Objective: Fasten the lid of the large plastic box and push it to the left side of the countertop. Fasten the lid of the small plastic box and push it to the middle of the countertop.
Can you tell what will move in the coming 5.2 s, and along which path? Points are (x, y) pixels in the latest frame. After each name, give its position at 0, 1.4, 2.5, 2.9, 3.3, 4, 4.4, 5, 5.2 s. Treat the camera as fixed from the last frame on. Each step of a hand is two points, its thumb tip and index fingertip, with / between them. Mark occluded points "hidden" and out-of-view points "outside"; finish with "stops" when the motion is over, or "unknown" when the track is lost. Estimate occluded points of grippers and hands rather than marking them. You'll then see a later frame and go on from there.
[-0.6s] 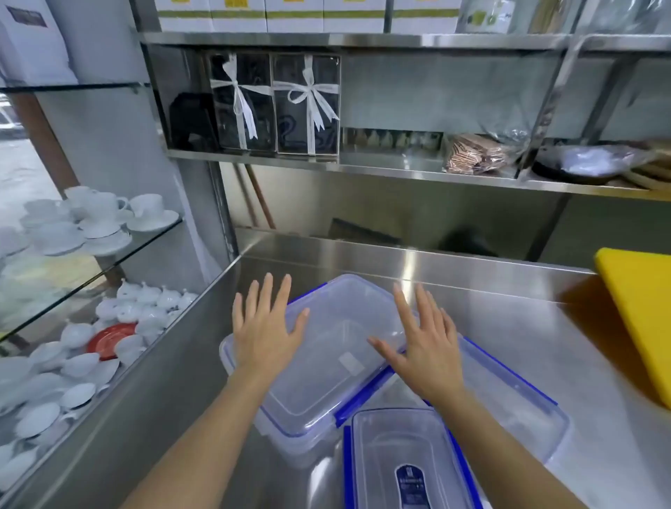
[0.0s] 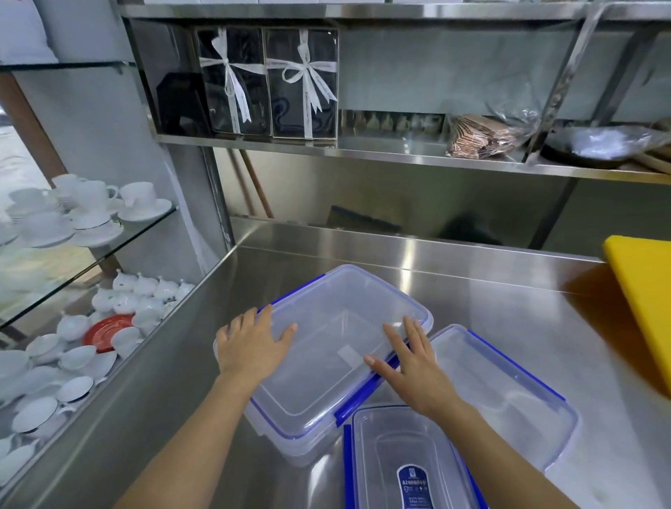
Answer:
large clear plastic box with blue clips: (323, 357) (322, 324) (325, 282) (314, 283) stops
small clear plastic box with blue clips: (491, 399) (491, 399) (491, 399) (504, 387) (503, 378) (503, 369) (471, 320) (447, 281) (444, 284)
left hand: (292, 322)/(269, 302) (289, 393)/(281, 312) (327, 305)/(313, 284) (448, 371)/(424, 379) (483, 382)/(442, 344) (484, 434)/(443, 337) (443, 357)/(432, 351) (433, 336)/(418, 290) (432, 341)/(418, 292)
right hand: (370, 355)/(385, 318) (362, 391)/(344, 313) (394, 319)/(396, 293) (478, 359)/(487, 335) (487, 359)/(505, 338) (523, 447)/(513, 345) (482, 370)/(484, 328) (462, 314)/(466, 294) (456, 320)/(471, 292)

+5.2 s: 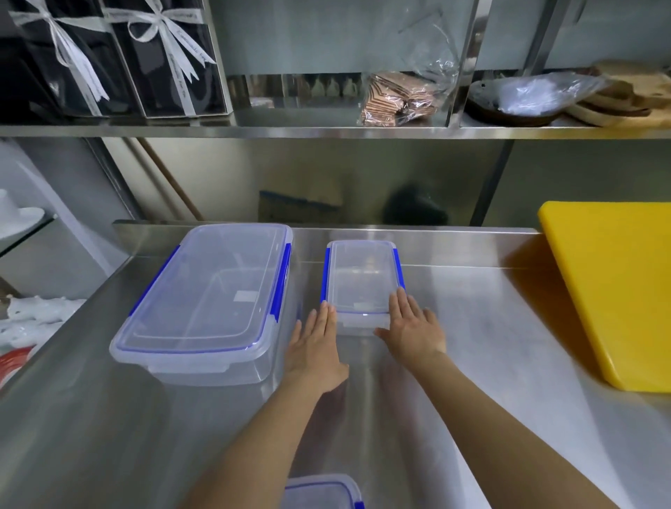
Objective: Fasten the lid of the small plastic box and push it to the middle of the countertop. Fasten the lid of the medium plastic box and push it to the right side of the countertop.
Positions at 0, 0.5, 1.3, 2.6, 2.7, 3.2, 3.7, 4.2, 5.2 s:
large clear plastic box with blue clips: (210, 301) (210, 301) (210, 301) (210, 301) (210, 301) (210, 301) (210, 301) (210, 301) (223, 299)
medium clear plastic box with blue label: (323, 495) (323, 495) (383, 479) (468, 299) (469, 292) (498, 287) (513, 288) stops
left hand: (349, 355)/(331, 299) (289, 443)/(266, 402) outside/(324, 436) (451, 335)/(439, 305) (454, 326)/(440, 295) (484, 322)/(465, 290) (486, 298)/(465, 269) (354, 291)/(326, 270) (204, 291)/(172, 275)
right hand: (377, 324)/(393, 289) (339, 431)/(353, 417) (421, 410)/(441, 407) (493, 337)/(490, 309) (493, 328)/(491, 300) (535, 321)/(526, 295) (533, 322)/(541, 291) (383, 307)/(393, 274) (268, 302)/(293, 279)

